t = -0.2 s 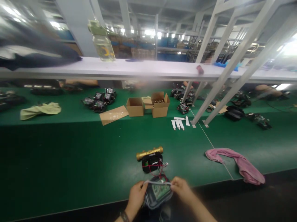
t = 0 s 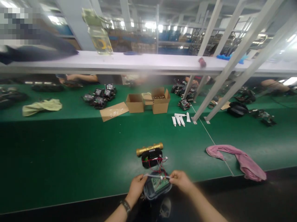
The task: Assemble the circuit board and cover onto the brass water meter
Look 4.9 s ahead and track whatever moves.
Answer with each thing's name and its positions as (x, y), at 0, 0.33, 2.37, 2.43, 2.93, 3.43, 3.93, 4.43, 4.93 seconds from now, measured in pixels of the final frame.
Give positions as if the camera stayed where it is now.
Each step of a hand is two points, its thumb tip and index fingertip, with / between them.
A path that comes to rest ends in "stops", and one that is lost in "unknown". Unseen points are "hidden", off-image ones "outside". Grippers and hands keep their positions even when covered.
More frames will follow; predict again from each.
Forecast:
light gray rubber gasket ring: (157, 177) (157, 178) (153, 171) (148, 174) (155, 169) (155, 169) (152, 164) (149, 170) (152, 173)
left hand: (148, 176)/(146, 184) (149, 178)/(150, 174) (151, 173)/(152, 173) (150, 175)/(151, 176) (149, 171)/(150, 173) (149, 167)/(150, 172) (146, 170)/(147, 169) (135, 157)/(136, 152) (146, 156)/(146, 159)

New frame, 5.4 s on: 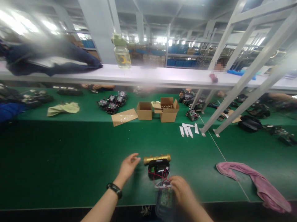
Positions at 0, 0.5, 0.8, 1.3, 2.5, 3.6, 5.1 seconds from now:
light gray rubber gasket ring: (162, 186) (162, 185) (162, 184) (164, 183) (162, 184) (166, 193) (160, 180)
left hand: (139, 159)/(138, 156) (153, 166)/(153, 166) (150, 167)/(151, 168) (118, 180)/(117, 174) (153, 190)/(155, 184) (155, 204)/(161, 203) (151, 179)/(152, 180)
right hand: (173, 186)/(170, 186) (174, 187)/(169, 187) (174, 186)/(170, 187) (175, 184)/(172, 184) (174, 178)/(173, 180) (175, 187)/(169, 184) (169, 173)/(168, 175)

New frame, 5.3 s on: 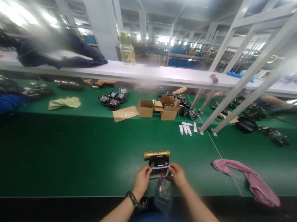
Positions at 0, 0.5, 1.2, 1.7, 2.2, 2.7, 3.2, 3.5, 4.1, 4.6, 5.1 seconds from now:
light gray rubber gasket ring: (160, 171) (158, 168) (159, 165) (159, 165) (159, 165) (159, 164) (158, 164) (158, 164) (159, 164) (157, 154) (158, 152)
brass water meter with black housing and wires: (158, 161) (158, 161) (158, 161) (158, 161) (158, 161) (158, 160) (158, 160) (158, 161) (158, 162) (157, 156) (157, 154)
left hand: (152, 169)/(152, 171) (151, 165)/(151, 163) (151, 161)/(151, 161) (151, 161)/(151, 160) (153, 159)/(150, 156) (155, 159)/(154, 154) (154, 158)/(153, 153) (150, 165)/(149, 157) (152, 168)/(152, 161) (152, 161)/(154, 158) (156, 160)/(154, 156)
right hand: (170, 168)/(169, 169) (168, 162)/(168, 161) (169, 160)/(168, 159) (168, 159)/(168, 159) (167, 158)/(168, 158) (161, 159)/(163, 152) (163, 159)/(162, 152) (167, 159)/(166, 153) (167, 163)/(165, 157) (167, 153)/(163, 154) (167, 157)/(165, 151)

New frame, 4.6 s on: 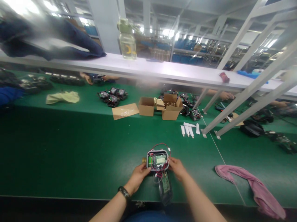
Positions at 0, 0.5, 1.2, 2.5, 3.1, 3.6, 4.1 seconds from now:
left hand: (151, 167)/(154, 163) (156, 167)/(153, 161) (160, 164)/(162, 164) (160, 165)/(162, 166) (160, 171)/(159, 173) (154, 166)/(149, 159) (154, 164)/(156, 162)
right hand: (168, 159)/(163, 159) (168, 164)/(166, 156) (164, 166)/(164, 155) (165, 167)/(166, 156) (166, 172)/(167, 160) (169, 165)/(168, 160) (170, 160)/(167, 159)

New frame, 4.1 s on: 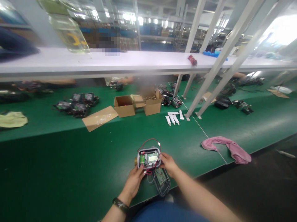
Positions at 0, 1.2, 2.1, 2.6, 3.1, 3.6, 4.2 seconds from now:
light gray rubber gasket ring: (149, 158) (156, 172) (160, 178) (160, 178) (160, 176) (161, 174) (162, 172)
brass water meter with black housing and wires: (148, 158) (154, 171) (157, 174) (157, 174) (156, 171) stops
left hand: (145, 165)/(147, 162) (148, 182)/(150, 178) (157, 193)/(159, 191) (154, 192)/(152, 187) (161, 186)/(165, 182) (160, 191)/(160, 177) (162, 183)/(165, 179)
right hand: (160, 155)/(157, 155) (166, 198)/(163, 196) (169, 201)/(161, 191) (171, 188)/(165, 184) (165, 185)/(160, 179) (162, 177)/(162, 176) (165, 177)/(167, 178)

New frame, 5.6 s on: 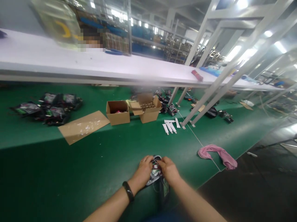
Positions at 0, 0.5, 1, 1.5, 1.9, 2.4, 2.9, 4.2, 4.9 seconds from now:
dark gray meter cover with green circuit board: (164, 189) (164, 189) (164, 189) (164, 189) (164, 189) (164, 189) (164, 189) (171, 187) (155, 152)
light gray rubber gasket ring: (155, 170) (152, 168) (153, 168) (154, 167) (153, 168) (153, 167) (155, 167) (160, 167) (158, 170)
left hand: (151, 165)/(155, 167) (149, 162)/(152, 163) (152, 164)/(155, 158) (149, 169)/(152, 160) (147, 168)/(148, 162) (149, 168)/(154, 164) (151, 167)/(155, 161) (156, 168)/(159, 167) (157, 176)/(160, 168)
right hand: (160, 165)/(157, 162) (156, 166)/(155, 165) (155, 161)/(154, 162) (156, 158)/(154, 158) (155, 160)/(155, 161) (155, 161)/(154, 161) (157, 160)/(155, 160) (185, 181)/(178, 175) (162, 142)/(163, 152)

